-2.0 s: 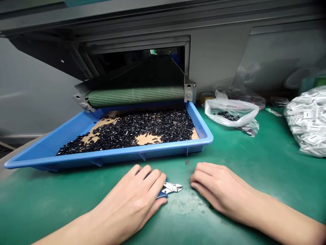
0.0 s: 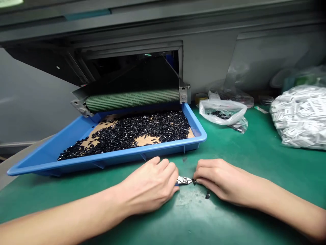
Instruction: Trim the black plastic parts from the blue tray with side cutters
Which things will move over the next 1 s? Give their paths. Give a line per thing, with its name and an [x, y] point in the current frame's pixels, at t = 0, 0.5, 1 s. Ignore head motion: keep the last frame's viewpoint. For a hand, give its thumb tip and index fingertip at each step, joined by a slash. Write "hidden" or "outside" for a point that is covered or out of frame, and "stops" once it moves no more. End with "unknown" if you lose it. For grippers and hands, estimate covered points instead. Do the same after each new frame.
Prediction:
blue-handled side cutters: [179, 181] [158, 178] [155, 178]
left hand: [177, 184]/[170, 178] [156, 185]/[160, 171] [154, 189]/[156, 170]
right hand: [199, 181]/[198, 186] [199, 186]/[199, 194] [221, 108]/[216, 110]

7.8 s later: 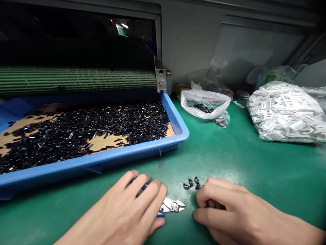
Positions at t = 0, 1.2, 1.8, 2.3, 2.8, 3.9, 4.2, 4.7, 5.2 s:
blue-handled side cutters: [166, 206] [179, 217] [181, 224] [179, 204] [170, 208] [181, 206] [185, 203] [183, 201] [176, 205]
small black plastic part: [198, 186] [198, 186] [198, 186] [201, 190] [203, 195] [201, 197] [200, 197] [201, 198] [200, 202]
left hand: [166, 214]/[165, 195] [185, 223]/[179, 199] [183, 233]/[174, 211] [181, 212]/[177, 195] [171, 216]/[170, 187] [181, 214]/[180, 187] [187, 213]/[182, 185] [185, 210]/[176, 197] [178, 218]/[168, 206]
right hand: [203, 220]/[204, 231] [205, 217]/[209, 231] [208, 209]/[209, 211] [205, 195]/[203, 199] [212, 194]/[203, 202] [209, 201]/[216, 209] [207, 199]/[209, 207] [205, 196]/[208, 204] [208, 188]/[205, 198]

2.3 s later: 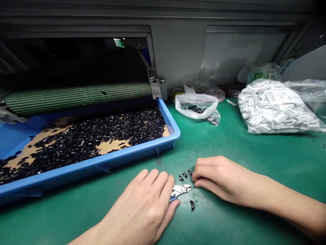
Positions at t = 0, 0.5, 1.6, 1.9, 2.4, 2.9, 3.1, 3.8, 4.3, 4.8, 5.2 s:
blue-handled side cutters: [175, 193] [166, 194] [175, 193] [178, 191] [178, 191] [173, 194] [175, 186] [178, 183] [180, 183] [163, 190] [173, 185]
small black plastic part: [194, 181] [196, 185] [194, 187] [193, 187] [193, 187] [193, 191] stops
small black plastic part: [190, 172] [190, 172] [190, 172] [190, 172] [190, 172] [191, 174] [191, 176] [193, 180] [193, 179] [200, 190] [200, 190]
small black plastic part: [185, 175] [185, 175] [185, 175] [185, 175] [185, 175] [185, 175] [185, 175] [185, 175] [185, 175] [189, 178] [192, 181]
left hand: [175, 198]/[173, 186] [166, 199]/[166, 179] [175, 199]/[175, 179] [179, 197]/[176, 177] [179, 197]/[172, 188] [174, 204]/[166, 195] [176, 194]/[169, 185] [179, 189]/[177, 173] [179, 190]/[174, 179] [164, 197]/[161, 188] [173, 192]/[171, 182]
right hand: [195, 184]/[195, 188] [201, 182]/[195, 190] [199, 188]/[206, 195] [197, 187]/[201, 194] [196, 185]/[198, 191] [200, 179]/[197, 187] [198, 182]/[192, 188] [196, 180]/[192, 185] [197, 181]/[194, 189] [188, 175]/[185, 178] [194, 184]/[194, 184]

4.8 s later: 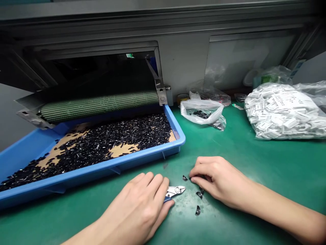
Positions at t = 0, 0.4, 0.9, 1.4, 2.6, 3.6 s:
blue-handled side cutters: [170, 193] [179, 189] [183, 188] [183, 194] [177, 191] [181, 185]
small black plastic part: [185, 178] [185, 178] [185, 178] [185, 178] hidden [194, 182]
left hand: [170, 200]/[168, 191] [179, 195]/[177, 185] [183, 194]/[180, 177] [182, 199]/[176, 190] [183, 196]/[168, 184] [181, 190]/[180, 175]
right hand: [194, 179]/[190, 182] [199, 188]/[200, 189] [200, 187]/[199, 194] [204, 191]/[203, 199] unknown

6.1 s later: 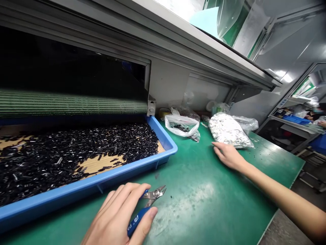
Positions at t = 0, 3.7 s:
left hand: [155, 210]/[152, 189] [149, 207]/[147, 218]
right hand: [210, 146]/[209, 142] [101, 157]/[107, 153]

